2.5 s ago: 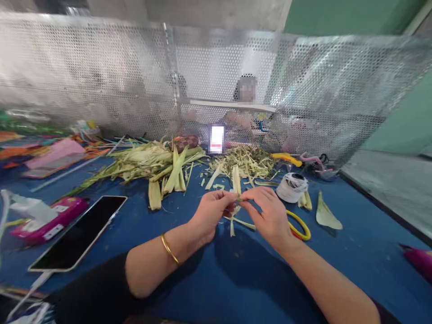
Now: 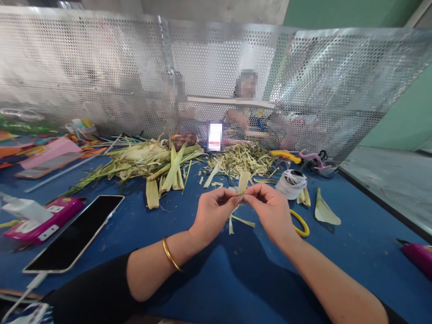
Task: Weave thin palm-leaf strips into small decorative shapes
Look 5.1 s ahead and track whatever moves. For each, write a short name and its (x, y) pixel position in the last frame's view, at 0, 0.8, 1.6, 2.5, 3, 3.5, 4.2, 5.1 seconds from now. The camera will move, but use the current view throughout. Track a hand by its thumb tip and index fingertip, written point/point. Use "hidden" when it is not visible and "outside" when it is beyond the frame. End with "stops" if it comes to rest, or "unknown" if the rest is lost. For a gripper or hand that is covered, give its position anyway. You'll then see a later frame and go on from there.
pale green palm-leaf strip: (242, 186) (234, 187) (234, 187) (239, 187) (241, 188) (234, 189) (241, 189) (235, 190)

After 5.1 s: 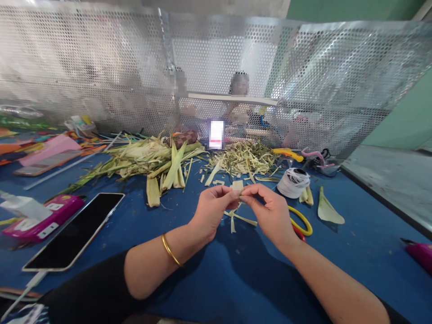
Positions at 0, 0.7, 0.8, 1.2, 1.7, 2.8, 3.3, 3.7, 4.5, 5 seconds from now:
pale green palm-leaf strip: (238, 188) (240, 188) (238, 188) (238, 190) (240, 190) (239, 193) (242, 193) stops

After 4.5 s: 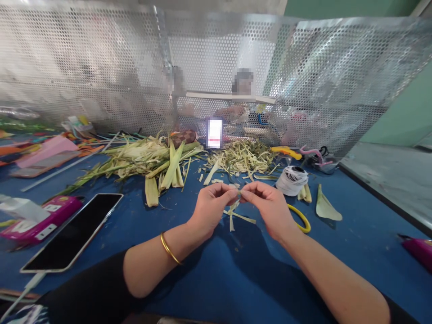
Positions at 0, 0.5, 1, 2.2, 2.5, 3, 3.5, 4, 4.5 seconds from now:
pale green palm-leaf strip: (239, 192) (241, 194) (240, 195) (230, 182) (230, 182) (228, 180) stops
red and yellow scissors: (297, 218) (297, 218) (297, 218) (297, 218) (277, 209) (278, 200) (267, 199) (261, 202) (262, 204)
left hand: (239, 191)/(238, 198) (244, 194)/(241, 199) (242, 196)/(240, 202) (232, 184)/(231, 184) (233, 183)/(230, 184) (230, 181)/(228, 181) stops
right hand: (241, 192)/(241, 196) (244, 193)/(244, 198) (242, 193)/(241, 196) (289, 215)/(277, 201) (286, 220)/(274, 203) (279, 205)/(270, 195) (255, 211)/(252, 190) (252, 210)/(246, 197) (247, 211)/(246, 205)

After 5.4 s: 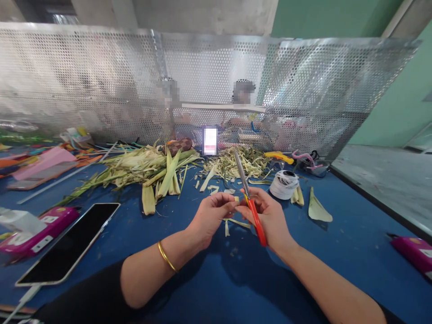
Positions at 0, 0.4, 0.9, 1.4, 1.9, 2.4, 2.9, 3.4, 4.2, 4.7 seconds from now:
pale green palm-leaf strip: (236, 200) (236, 201) (239, 211) (237, 217) (225, 184) (217, 181) (218, 182) (220, 183) (236, 201) (237, 209)
red and yellow scissors: (250, 202) (250, 202) (245, 208) (246, 210) (252, 205) (247, 205) (245, 206) (247, 205) (260, 210) (260, 210)
left hand: (242, 202)/(235, 205) (241, 204)/(235, 205) (239, 213)/(239, 212) (241, 220)/(237, 222) (228, 185)/(224, 191) (223, 182)/(218, 188) (222, 181)/(219, 188) (221, 182)/(220, 187) (237, 201)/(234, 209) (242, 209)/(240, 215)
right hand: (235, 209)/(243, 193) (236, 208)/(243, 192) (237, 217)/(237, 202) (239, 222)/(237, 206) (239, 210)/(241, 193) (239, 215)/(239, 201) (237, 214)/(235, 205) (239, 209)/(239, 207) (248, 201)/(244, 190) (240, 206)/(240, 209)

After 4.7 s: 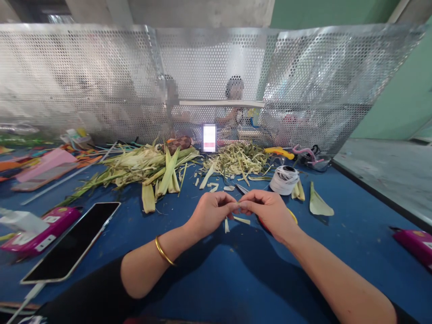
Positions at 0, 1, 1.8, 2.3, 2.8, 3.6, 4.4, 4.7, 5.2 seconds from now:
pale green palm-leaf strip: (236, 205) (237, 198) (219, 187) (215, 187) (220, 192) (219, 190) (222, 194) stops
left hand: (241, 205)/(239, 211) (241, 200)/(241, 200) (222, 185)/(223, 192) (216, 185)/(218, 190) (219, 189)/(222, 193) (218, 189)/(220, 191) unknown
right hand: (238, 202)/(239, 205) (239, 199)/(240, 201) (253, 190)/(247, 188) (257, 189)/(256, 192) (255, 190)/(256, 192) (242, 186)/(241, 188) (231, 204)/(224, 206) (264, 186)/(263, 192) (261, 180)/(256, 181)

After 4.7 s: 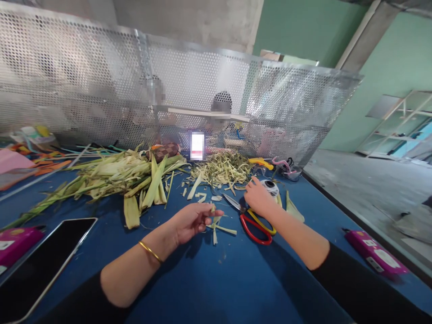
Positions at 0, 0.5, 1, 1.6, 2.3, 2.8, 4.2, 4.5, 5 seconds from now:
pale green palm-leaf strip: (213, 209) (211, 206) (210, 206) (209, 204) (205, 201) (203, 198) (203, 198) (203, 198) (207, 198)
red and yellow scissors: (246, 215) (246, 215) (246, 215) (246, 215) (246, 215) (246, 215) (243, 220) (244, 214) (259, 226)
spool of white thread: (269, 189) (269, 189) (269, 189) (269, 189) (250, 190) (259, 188) stops
left hand: (214, 207)/(213, 209) (212, 206)/(212, 208) (212, 203)/(212, 207) (211, 204)/(213, 205) (206, 201)/(206, 202) (202, 197)/(202, 199) (200, 195)/(201, 198) (201, 196)/(202, 200) (206, 195)/(207, 198)
right hand: (249, 196)/(248, 201) (246, 191)/(242, 192) (231, 206)/(230, 208) (224, 196)/(223, 200) (241, 190)/(252, 180) (261, 188)/(261, 175) (244, 216)/(244, 225) (239, 216)/(244, 220) (261, 223)/(256, 219)

